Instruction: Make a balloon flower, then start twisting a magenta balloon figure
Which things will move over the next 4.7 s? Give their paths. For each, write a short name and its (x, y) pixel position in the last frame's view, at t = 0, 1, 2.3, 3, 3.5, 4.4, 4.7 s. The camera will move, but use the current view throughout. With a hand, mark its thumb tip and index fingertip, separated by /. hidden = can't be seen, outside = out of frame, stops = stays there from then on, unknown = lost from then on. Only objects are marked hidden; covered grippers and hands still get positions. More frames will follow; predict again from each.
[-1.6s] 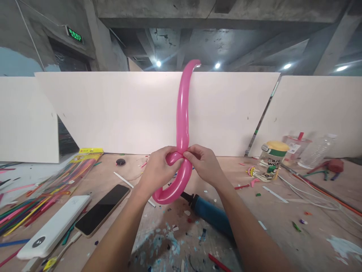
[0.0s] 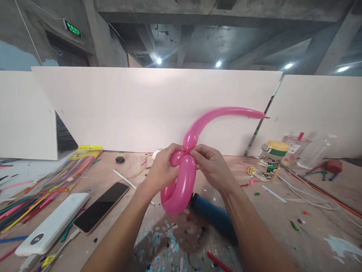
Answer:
long magenta balloon: (194, 134) (202, 124) (181, 135) (190, 134) (191, 133) (186, 132) (190, 131)
right hand: (191, 151)/(189, 155) (187, 154)/(179, 156) (187, 154)/(185, 151) (192, 146)/(188, 152) (192, 145)/(195, 149) (185, 160)/(183, 152) (185, 161)/(180, 153)

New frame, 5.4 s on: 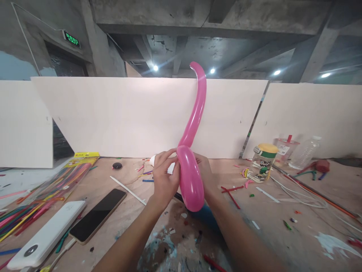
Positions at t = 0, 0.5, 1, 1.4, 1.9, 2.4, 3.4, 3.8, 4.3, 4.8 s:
long magenta balloon: (188, 138) (177, 140) (181, 141) (181, 140) (181, 145) (210, 158) (196, 169) (183, 181) (184, 187) (174, 177)
left hand: (179, 163)/(185, 159) (182, 165)/(182, 147) (176, 168)/(181, 148) (177, 167)/(180, 149) (169, 177)/(179, 158) (178, 179)/(184, 155) (156, 141)/(163, 140) (153, 147)/(158, 141) (162, 154)/(164, 151) (167, 152)/(161, 157)
right hand: (182, 159)/(179, 161) (181, 166)/(173, 165) (180, 161)/(178, 165) (179, 162)/(174, 163) (176, 166)/(175, 172) (175, 170)/(174, 169) (184, 162)/(175, 157) (172, 165)/(163, 179) (172, 173)/(171, 183) (168, 176)/(170, 173)

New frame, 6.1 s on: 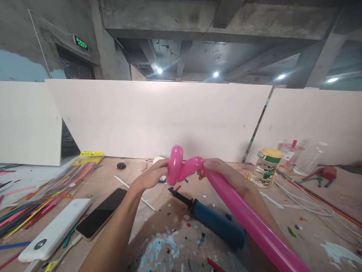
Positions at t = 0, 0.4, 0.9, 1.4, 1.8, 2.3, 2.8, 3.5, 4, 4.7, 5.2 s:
long magenta balloon: (218, 181) (219, 183) (211, 182) (200, 195) (198, 191) (199, 193) (203, 192) (201, 193) (204, 193) (204, 197) (206, 199)
left hand: (169, 172)/(178, 175) (176, 172)/(182, 167) (137, 146)/(139, 144) (176, 154)/(178, 153) (176, 155)/(175, 148) (161, 146)/(159, 146) (181, 151)/(179, 154) (176, 147)/(177, 153) (180, 150)/(183, 154) (183, 158)/(181, 163) (194, 170)/(193, 173)
right hand: (203, 164)/(202, 176) (202, 160)/(200, 174) (197, 161)/(196, 173) (179, 172)/(177, 177) (183, 171)/(180, 175) (184, 181)/(180, 176) (187, 171)/(177, 161) (188, 170)/(177, 161) (189, 171)/(177, 160) (185, 164)/(178, 160) (186, 160)/(183, 166)

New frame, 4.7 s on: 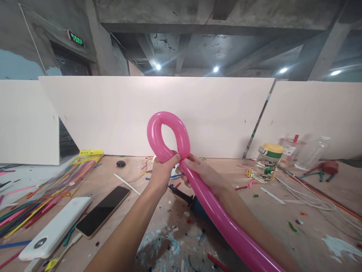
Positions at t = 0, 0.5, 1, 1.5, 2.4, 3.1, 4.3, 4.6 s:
long magenta balloon: (204, 194) (205, 196) (207, 193) (210, 197) (208, 205) (205, 198) (211, 192) (217, 193)
left hand: (181, 155)/(180, 160) (193, 167)/(191, 170) (183, 169)/(181, 156) (181, 161)/(182, 158) (171, 147)/(171, 152) (169, 145)/(171, 151) (170, 144)/(171, 152) (165, 144)/(161, 146)
right hand: (183, 161)/(176, 157) (185, 157)/(182, 163) (188, 153)/(185, 175) (185, 159)/(188, 176) (182, 170)/(178, 168) (185, 161)/(180, 164) (180, 166)/(176, 175) (189, 158)/(183, 168)

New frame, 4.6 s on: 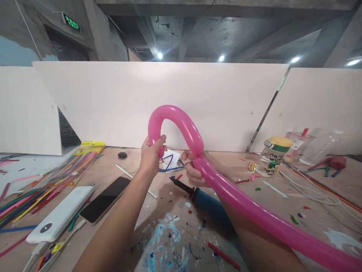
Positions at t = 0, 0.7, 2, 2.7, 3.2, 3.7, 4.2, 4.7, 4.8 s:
long magenta balloon: (221, 186) (248, 129) (224, 111) (223, 107) (230, 117) (225, 121) (235, 106) (141, 97) (150, 112)
left hand: (166, 135)/(162, 137) (172, 190)/(172, 185) (195, 163)/(188, 154) (191, 161)/(191, 171) (188, 151)/(188, 174) (189, 155)/(191, 178) (190, 154)/(194, 184) (155, 134)/(155, 137) (164, 140)/(157, 141)
right hand: (192, 149)/(185, 160) (227, 127)/(229, 126) (197, 138)/(196, 145) (191, 154)/(187, 152) (194, 144)/(193, 143) (201, 146)/(194, 135) (208, 142)/(202, 128) (171, 165)/(165, 172) (179, 152)/(173, 158)

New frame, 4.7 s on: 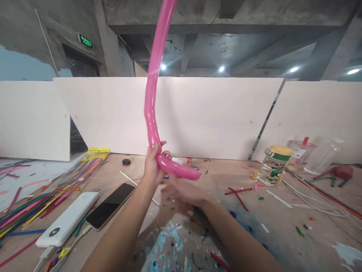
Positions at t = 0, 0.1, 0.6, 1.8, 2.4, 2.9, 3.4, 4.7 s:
long magenta balloon: (150, 110) (158, 122) (193, 126) (169, 143) (158, 145) (159, 147) (161, 142) (188, 143)
left hand: (161, 142)/(161, 145) (169, 148)/(163, 149) (189, 154)/(192, 155) (181, 154)/(188, 157) (173, 151)/(177, 148) (173, 148)/(177, 155) (172, 152)/(178, 151) (182, 160)/(195, 175)
right hand: (176, 172)/(169, 179) (183, 160)/(177, 165) (196, 158)/(196, 155) (178, 180)/(176, 173) (182, 184)/(170, 185) (172, 195)/(167, 193) (172, 191)/(167, 190) (186, 160)/(176, 146)

